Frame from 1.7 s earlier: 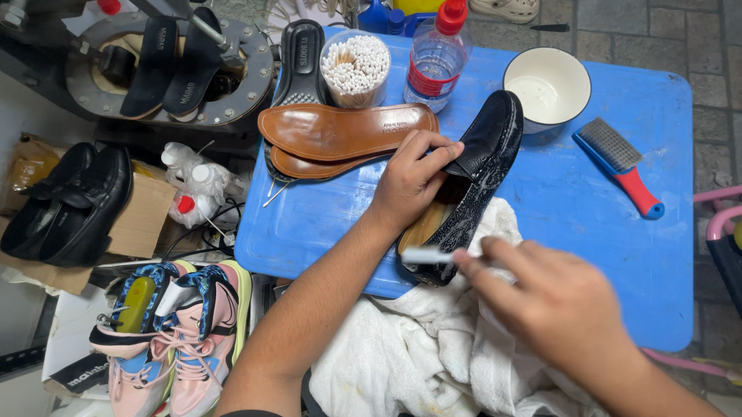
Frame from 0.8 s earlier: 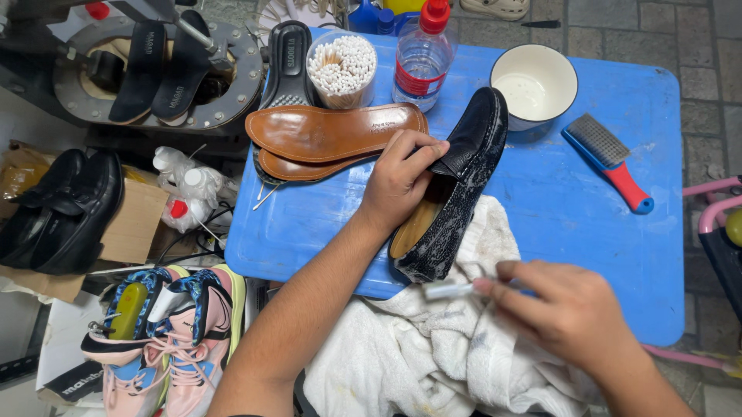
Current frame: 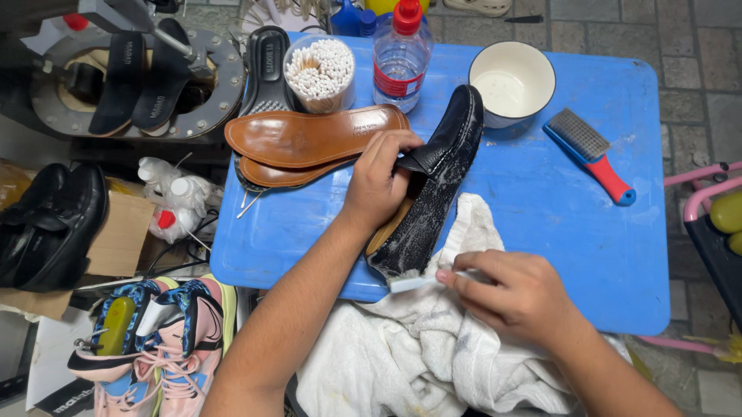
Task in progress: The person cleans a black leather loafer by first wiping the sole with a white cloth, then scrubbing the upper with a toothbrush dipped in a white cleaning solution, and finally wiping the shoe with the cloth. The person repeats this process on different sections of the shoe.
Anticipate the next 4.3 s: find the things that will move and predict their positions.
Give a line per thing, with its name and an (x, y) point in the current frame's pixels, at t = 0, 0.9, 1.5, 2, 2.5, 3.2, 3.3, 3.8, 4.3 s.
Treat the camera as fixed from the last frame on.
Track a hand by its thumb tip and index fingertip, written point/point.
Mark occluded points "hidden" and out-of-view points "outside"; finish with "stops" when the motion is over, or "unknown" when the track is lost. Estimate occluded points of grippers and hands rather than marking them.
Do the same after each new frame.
black leather loafer: (434, 188) (426, 202) (417, 203) (422, 202) (422, 202) (415, 200) (416, 201) (427, 198) (434, 200)
white toothbrush: (431, 280) (523, 91) (509, 166) (526, 123) (533, 126) (433, 244) (454, 225) (447, 226) (493, 186)
left hand: (402, 164)/(413, 143) (410, 172)/(426, 152) (401, 171)/(423, 153) (395, 172)/(424, 153) (394, 172)/(424, 152) (396, 167)/(418, 147) (394, 167)/(418, 148) (399, 173)/(422, 148) (402, 176)/(424, 151)
right hand: (460, 279)/(450, 263) (545, 98)/(541, 87) (520, 189)/(522, 178) (537, 143)/(538, 133) (543, 143)/(544, 131) (460, 253)/(458, 241) (466, 245)/(465, 234) (469, 251)/(465, 236) (496, 219)/(495, 210)

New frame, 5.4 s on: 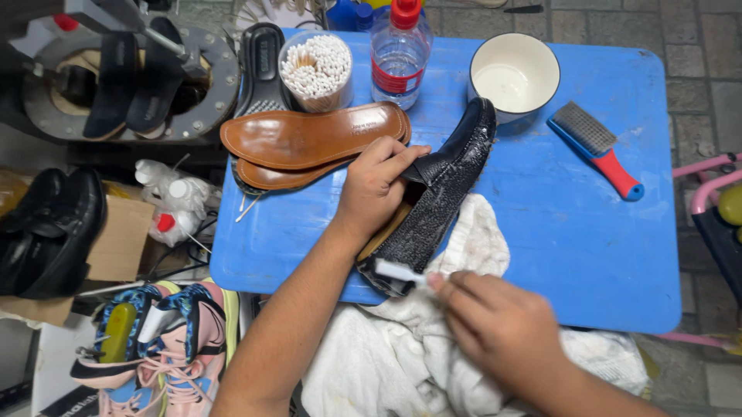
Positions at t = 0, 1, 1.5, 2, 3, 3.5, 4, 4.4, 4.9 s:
black leather loafer: (434, 199) (437, 199) (435, 197) (430, 199) (431, 204) (431, 201) (427, 199) (433, 211) (461, 211)
white toothbrush: (417, 278) (448, 276) (433, 285) (488, 211) (528, 119) (462, 218) (456, 217) (477, 222) (466, 282)
left hand: (397, 174)/(425, 145) (400, 173)/(427, 148) (399, 172)/(428, 145) (402, 169)/(426, 146) (402, 175)/(428, 150) (403, 179)/(424, 143) (385, 303)/(340, 243) (407, 286)/(363, 236) (428, 292)/(391, 234)
right hand: (447, 297)/(437, 272) (468, 295)/(464, 280) (460, 287)/(455, 276) (496, 231)/(495, 224) (538, 139)/(540, 125) (474, 240)/(472, 224) (468, 238)/(465, 220) (482, 244)/(481, 229) (502, 292)/(491, 274)

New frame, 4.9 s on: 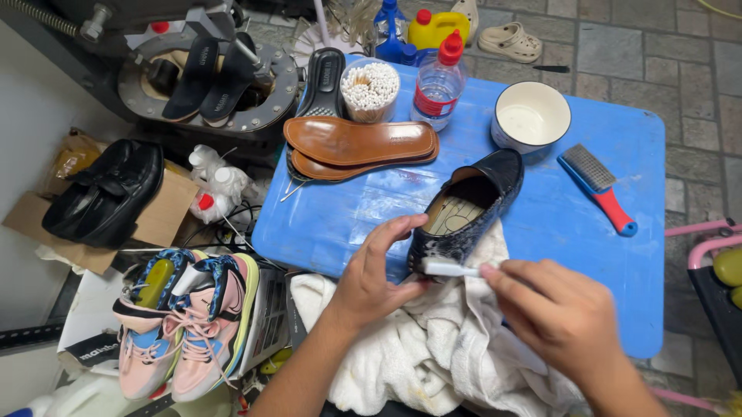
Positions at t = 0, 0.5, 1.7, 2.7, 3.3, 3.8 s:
black leather loafer: (468, 212) (469, 212) (481, 216) (467, 206) (436, 198) (419, 212)
white toothbrush: (466, 271) (459, 275) (461, 287) (463, 287) (423, 261) (530, 201)
left hand: (432, 283)/(405, 219) (439, 285)/(417, 224) (451, 287)/(435, 229) (433, 273)/(406, 206) (397, 264)/(377, 207) (373, 268)/(353, 217)
right hand: (497, 285)/(489, 264) (501, 288)/(491, 267) (502, 322)/(487, 291) (495, 317)/(484, 285) (450, 270)/(448, 264) (532, 225)/(534, 213)

